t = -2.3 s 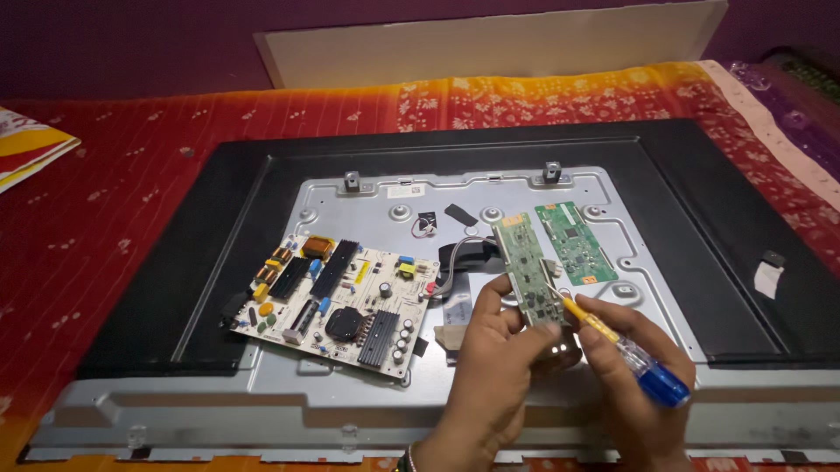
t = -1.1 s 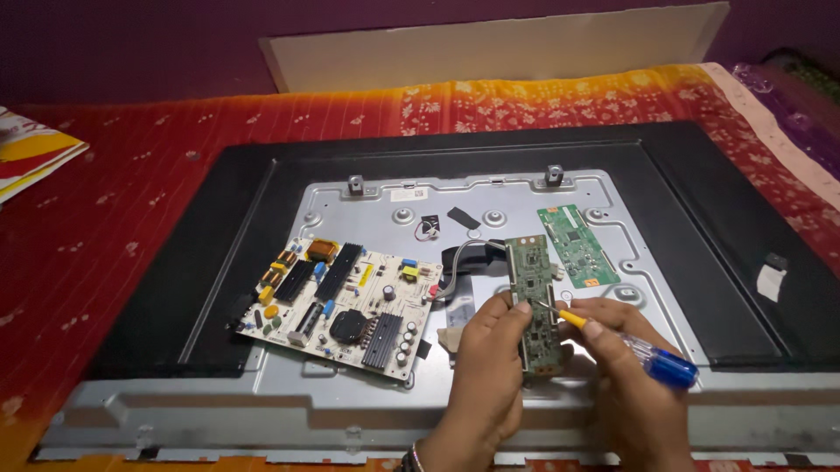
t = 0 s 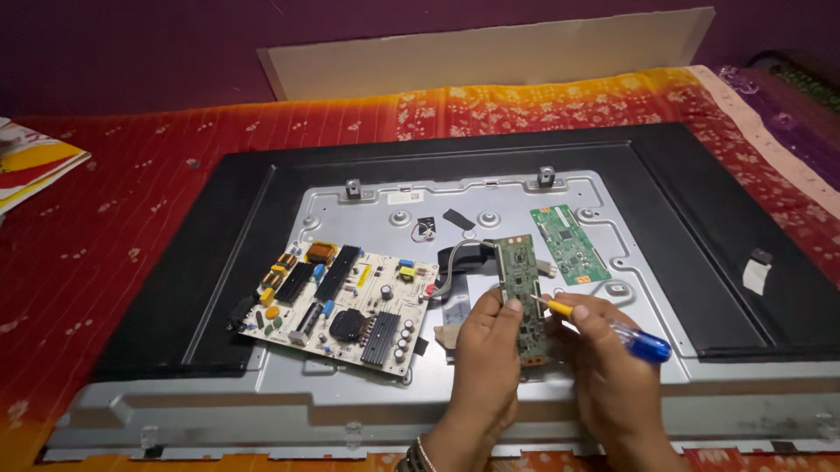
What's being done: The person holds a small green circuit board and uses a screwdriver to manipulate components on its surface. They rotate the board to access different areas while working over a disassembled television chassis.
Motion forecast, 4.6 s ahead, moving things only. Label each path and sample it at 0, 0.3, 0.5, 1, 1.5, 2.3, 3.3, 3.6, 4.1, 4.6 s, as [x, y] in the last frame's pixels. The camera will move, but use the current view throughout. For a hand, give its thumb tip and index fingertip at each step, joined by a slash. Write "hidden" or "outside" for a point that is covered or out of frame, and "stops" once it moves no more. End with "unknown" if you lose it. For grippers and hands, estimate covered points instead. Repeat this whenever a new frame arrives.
narrow green circuit board: [524, 300] [520, 300] [520, 300] [523, 318] [531, 331] [527, 346] [525, 349] [524, 349] [525, 346] [534, 351]
blue and yellow screwdriver: [606, 326] [598, 335] [596, 333] [604, 333] [612, 333] [607, 339] [595, 349] [610, 343] [610, 327] [615, 324]
left hand: [515, 302]/[530, 287] [512, 302]/[528, 289] [512, 301]/[528, 288] [514, 309]/[517, 290] [523, 308]/[526, 289] [512, 304]/[527, 292] [507, 304]/[519, 298] [510, 304]/[525, 299] [514, 303]/[531, 302] [523, 311]/[538, 314]
right hand: [583, 311]/[558, 305] [570, 320]/[551, 307] [570, 318]/[548, 306] [574, 315]/[555, 305] [585, 313]/[561, 303] [575, 322]/[562, 307] [558, 329]/[554, 323] [577, 322]/[562, 314] [582, 317]/[559, 306] [583, 320]/[563, 308]

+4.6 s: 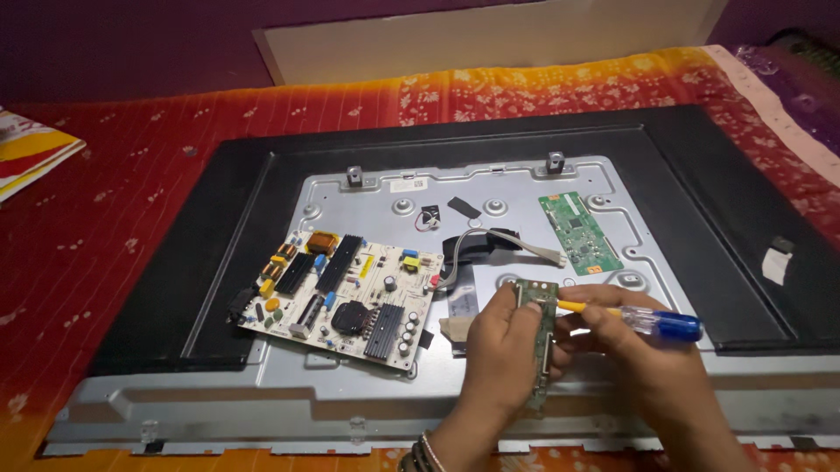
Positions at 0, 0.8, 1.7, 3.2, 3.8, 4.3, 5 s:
narrow green circuit board: [542, 346] [532, 345] [525, 341] [510, 339] [504, 338] [508, 341] [512, 345]
blue and yellow screwdriver: [627, 317] [612, 326] [607, 334] [568, 382] [574, 385] [574, 385] [584, 397]
left hand: [531, 305]/[546, 308] [491, 280]/[555, 292] [480, 283]/[535, 289] [463, 289]/[506, 276] [454, 287]/[488, 299] [460, 288]/[494, 302] [455, 278]/[517, 294]
right hand: [594, 313]/[572, 301] [571, 312]/[557, 297] [563, 324]/[550, 310] [528, 364]/[533, 333] [525, 365]/[532, 337] [526, 364]/[534, 334] [536, 369]/[539, 342]

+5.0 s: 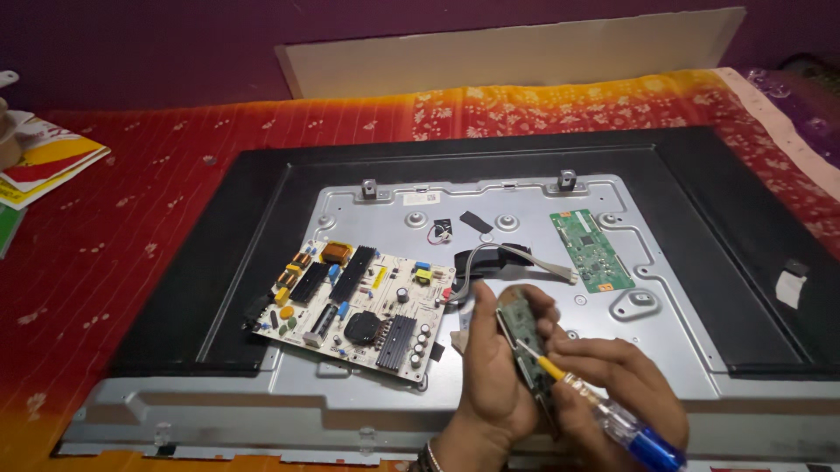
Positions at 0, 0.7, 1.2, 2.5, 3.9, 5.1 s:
narrow green circuit board: [530, 357] [548, 369] [544, 367] [539, 366] [522, 354] [519, 351]
blue and yellow screwdriver: [604, 410] [611, 403] [603, 409] [621, 392] [600, 400] [619, 388]
left hand: [474, 288]/[536, 306] [500, 292]/[581, 313] [490, 285]/[575, 304] [480, 284]/[562, 304] [467, 281]/[538, 300] [460, 274]/[527, 302]
right hand: [555, 381]/[558, 354] [562, 376]/[568, 348] [564, 380]/[562, 356] [573, 368]/[569, 341] [554, 384]/[548, 367] [573, 361]/[574, 345]

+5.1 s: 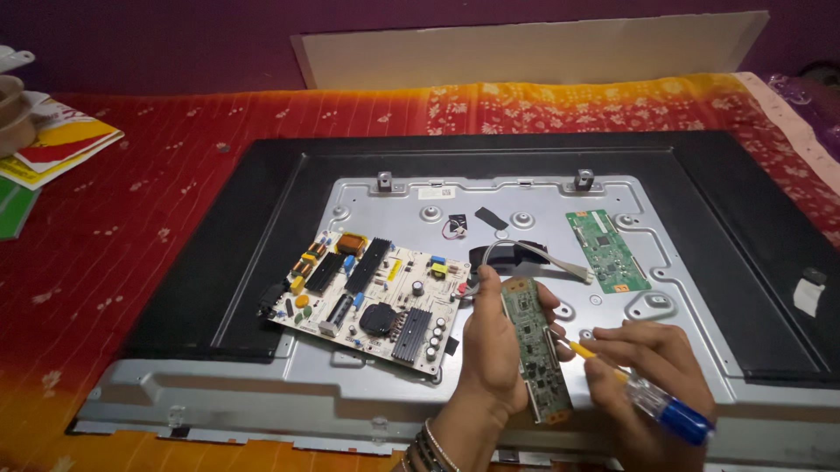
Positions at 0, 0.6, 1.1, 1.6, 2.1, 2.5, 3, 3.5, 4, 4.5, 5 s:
narrow green circuit board: [535, 350] [530, 348] [525, 346] [523, 347] [517, 344] [521, 345] [527, 348] [530, 350] stops
blue and yellow screwdriver: [638, 391] [638, 388] [623, 396] [618, 392] [612, 391] [596, 394] [598, 388] [612, 387] [617, 381] [619, 385] [626, 389]
left hand: [478, 270]/[545, 301] [470, 271]/[536, 296] [468, 272]/[530, 297] [467, 272]/[527, 298] [460, 273]/[519, 297] [463, 276]/[518, 298] [471, 277]/[526, 302] [475, 275]/[531, 300] [471, 277]/[529, 303] stops
right hand: [591, 362]/[592, 346] [591, 361]/[591, 346] [579, 375]/[582, 359] [576, 373]/[578, 356] [570, 373]/[570, 352] [558, 376]/[563, 360] [558, 375]/[560, 344] [566, 368]/[570, 341] [572, 366]/[572, 348] [573, 372]/[572, 352] [576, 372]/[572, 356]

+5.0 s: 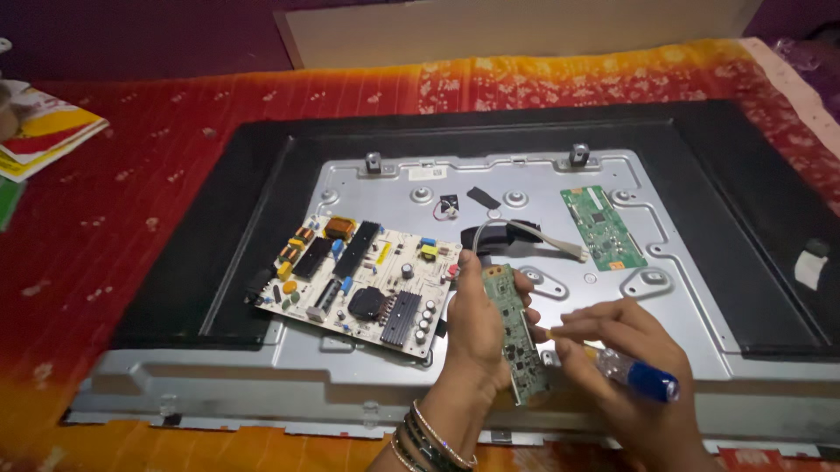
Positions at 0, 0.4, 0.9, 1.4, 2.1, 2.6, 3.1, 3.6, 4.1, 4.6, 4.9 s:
narrow green circuit board: [514, 333] [515, 334] [508, 328] [494, 322] [546, 256] [538, 251] [539, 252] [524, 253] [524, 254] [515, 249] [516, 250]
blue and yellow screwdriver: [610, 363] [614, 364] [649, 330] [572, 359] [646, 317] [667, 329] [654, 341] [618, 342] [624, 340] [608, 346] [619, 343]
left hand: [461, 257]/[521, 284] [462, 255]/[524, 285] [451, 250]/[512, 276] [424, 248]/[493, 265] [521, 265]/[567, 260] [510, 263]/[552, 253] [513, 265]/[554, 256] [527, 287]/[543, 258] [537, 300]/[549, 265] [536, 295]/[541, 267] [536, 296]/[538, 265]
right hand: [562, 347]/[558, 332] [564, 349]/[561, 331] [614, 324]/[602, 333] [529, 368]/[531, 367] [620, 297]/[584, 300] [622, 316]/[598, 310] [601, 322]/[593, 315] [567, 327]/[571, 311] [576, 330]/[577, 310] [563, 336]/[563, 308] [571, 329]/[571, 306]

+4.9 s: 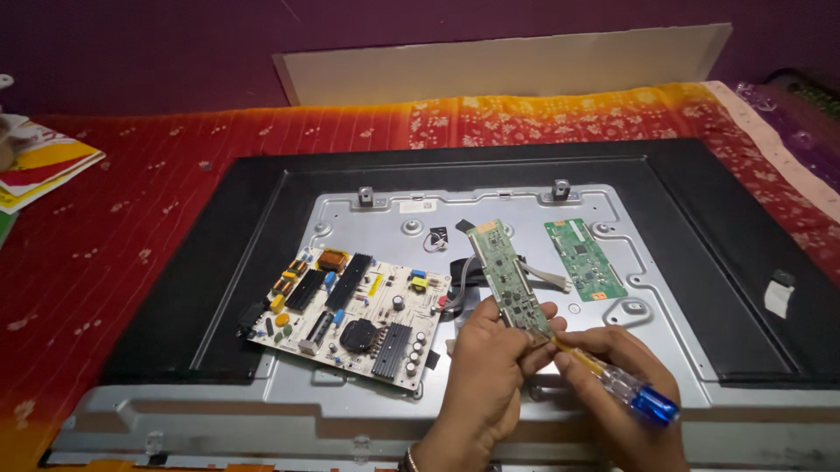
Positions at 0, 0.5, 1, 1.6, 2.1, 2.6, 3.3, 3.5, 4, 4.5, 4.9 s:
narrow green circuit board: [509, 285] [507, 282] [596, 326] [600, 344] [610, 325] [538, 281] [518, 294] [521, 294] stops
blue and yellow screwdriver: [612, 378] [602, 385] [671, 344] [672, 351] [683, 339] [663, 364] [600, 371] [594, 375] [597, 376] [602, 376] [657, 376]
left hand: [529, 330]/[531, 300] [529, 329]/[530, 300] [550, 359]/[570, 317] [595, 353]/[613, 351] [590, 353]/[595, 335] [534, 338]/[536, 299] [501, 307]/[516, 305] [505, 310]/[521, 306] [506, 312]/[521, 309] [516, 318]/[528, 313] [528, 319]/[524, 315]
right hand: [565, 363]/[564, 340] [559, 368]/[562, 346] [638, 316]/[626, 297] [613, 326]/[617, 311] [630, 317]/[638, 298] [634, 339]/[614, 319] [567, 364]/[562, 339] [561, 367]/[557, 341] [564, 365]/[559, 340] [569, 364]/[564, 342] [616, 349]/[605, 334]

